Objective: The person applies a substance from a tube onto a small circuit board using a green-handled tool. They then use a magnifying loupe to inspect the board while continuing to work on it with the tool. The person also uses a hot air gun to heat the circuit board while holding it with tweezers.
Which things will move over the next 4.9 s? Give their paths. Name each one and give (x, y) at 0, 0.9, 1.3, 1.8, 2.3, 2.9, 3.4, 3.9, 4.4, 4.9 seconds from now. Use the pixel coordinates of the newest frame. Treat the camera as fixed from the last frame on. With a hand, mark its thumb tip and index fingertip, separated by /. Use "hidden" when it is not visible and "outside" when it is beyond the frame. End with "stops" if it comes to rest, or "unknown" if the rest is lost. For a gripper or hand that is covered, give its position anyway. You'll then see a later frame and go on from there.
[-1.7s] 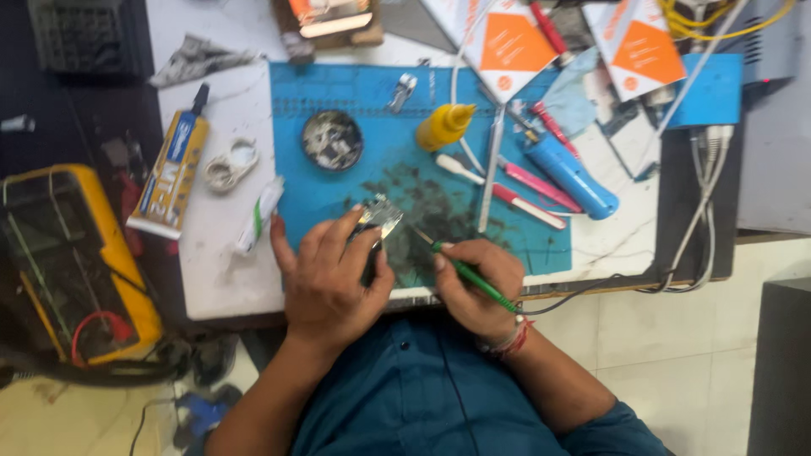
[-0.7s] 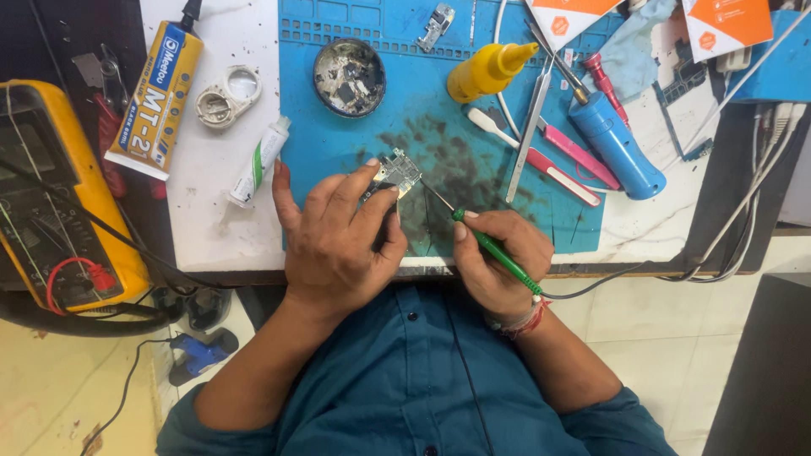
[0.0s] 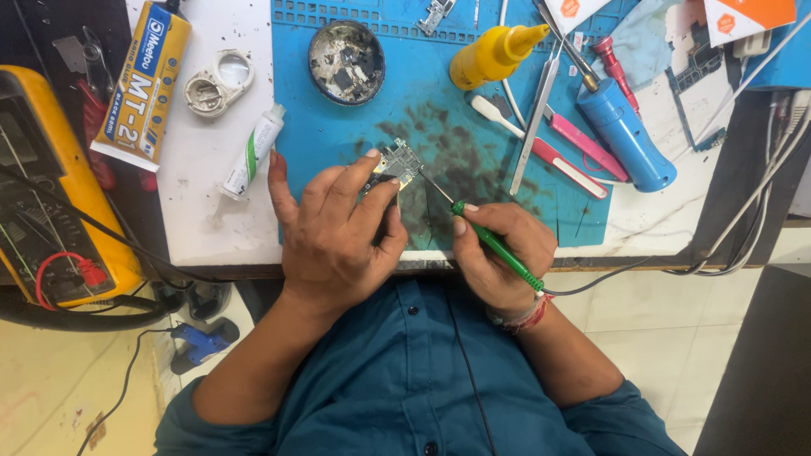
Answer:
green-handled soldering iron: (490, 241) (490, 242) (490, 244) (490, 241) (489, 240) (494, 241) (500, 246) (503, 244) (510, 234) (519, 231)
white magnifying loupe: (218, 84) (218, 84) (218, 84) (218, 84) (218, 84) (218, 84) (218, 84) (215, 86) (411, 205) (406, 198)
left hand: (394, 207)/(389, 185) (393, 206)/(390, 186) (394, 206)/(390, 186) (394, 206)/(389, 187) (394, 206)/(389, 186) (394, 207)/(388, 181) (313, 187)/(286, 153) (241, 105)/(196, 70) (418, 221)/(403, 183) (422, 211)/(403, 180)
right hand: (460, 214)/(472, 209) (459, 217)/(470, 211) (457, 219)/(468, 211) (458, 218)/(469, 211) (458, 217)/(469, 210) (463, 216)/(475, 212) (472, 221)/(481, 211) (476, 220)/(483, 209) (484, 216)/(494, 196) (489, 209)/(494, 205)

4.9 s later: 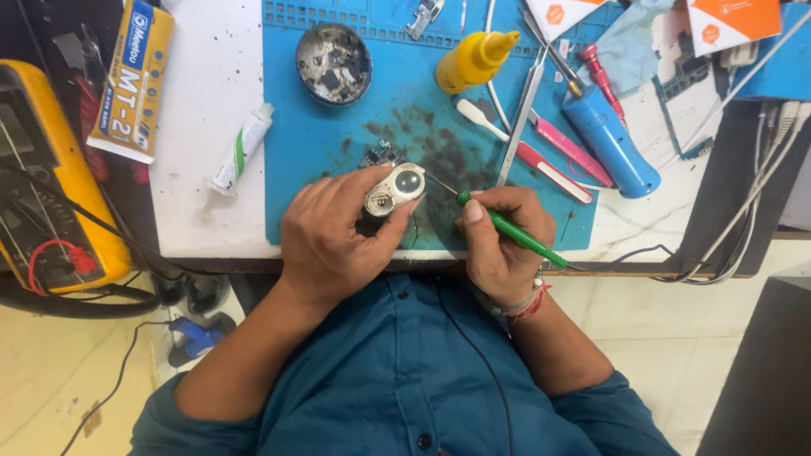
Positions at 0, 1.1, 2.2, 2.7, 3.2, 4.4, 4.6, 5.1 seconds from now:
green-handled soldering iron: (504, 225) (489, 234) (488, 234) stops
right hand: (475, 203)/(481, 199) (453, 209)/(464, 205) stops

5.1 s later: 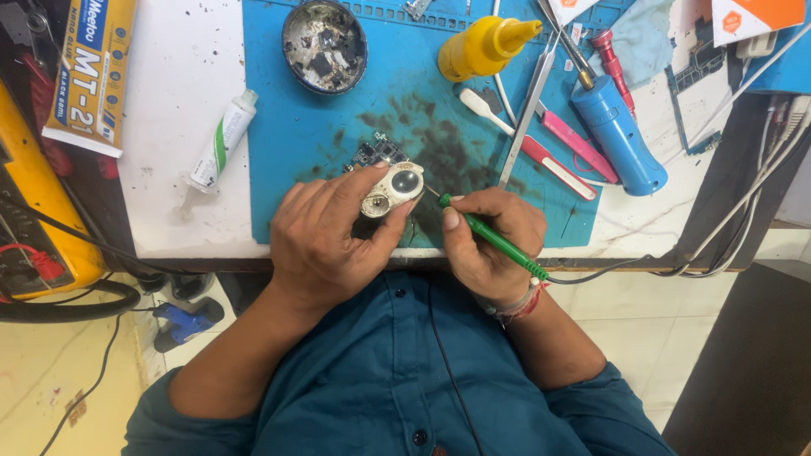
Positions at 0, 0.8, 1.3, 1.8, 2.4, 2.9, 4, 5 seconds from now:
white magnifying loupe: (392, 190) (390, 191) (293, 139) stops
left hand: (405, 203)/(383, 167) (403, 204)/(380, 170) (332, 171)/(299, 136) (384, 210)/(368, 180) (389, 207)/(385, 181) stops
right hand: (451, 206)/(462, 203) (458, 206)/(470, 201) (462, 200)/(473, 188) (465, 195)/(476, 188) (444, 203)/(458, 206) stops

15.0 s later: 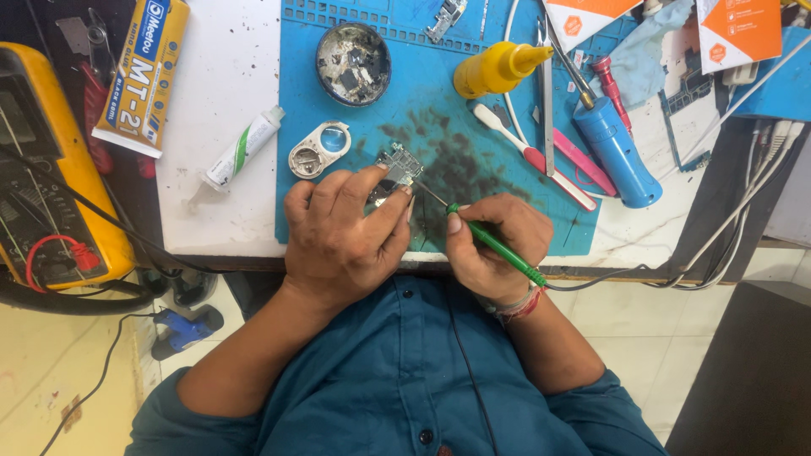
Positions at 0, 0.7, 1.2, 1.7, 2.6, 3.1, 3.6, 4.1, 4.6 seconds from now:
right hand: (454, 212)/(467, 213) (453, 212)/(466, 212) (453, 213)/(466, 212) (454, 212)/(467, 213) (455, 211)/(467, 212) (455, 212)/(467, 213) (456, 209)/(468, 212) (454, 210)/(467, 211) (474, 207)/(490, 206)

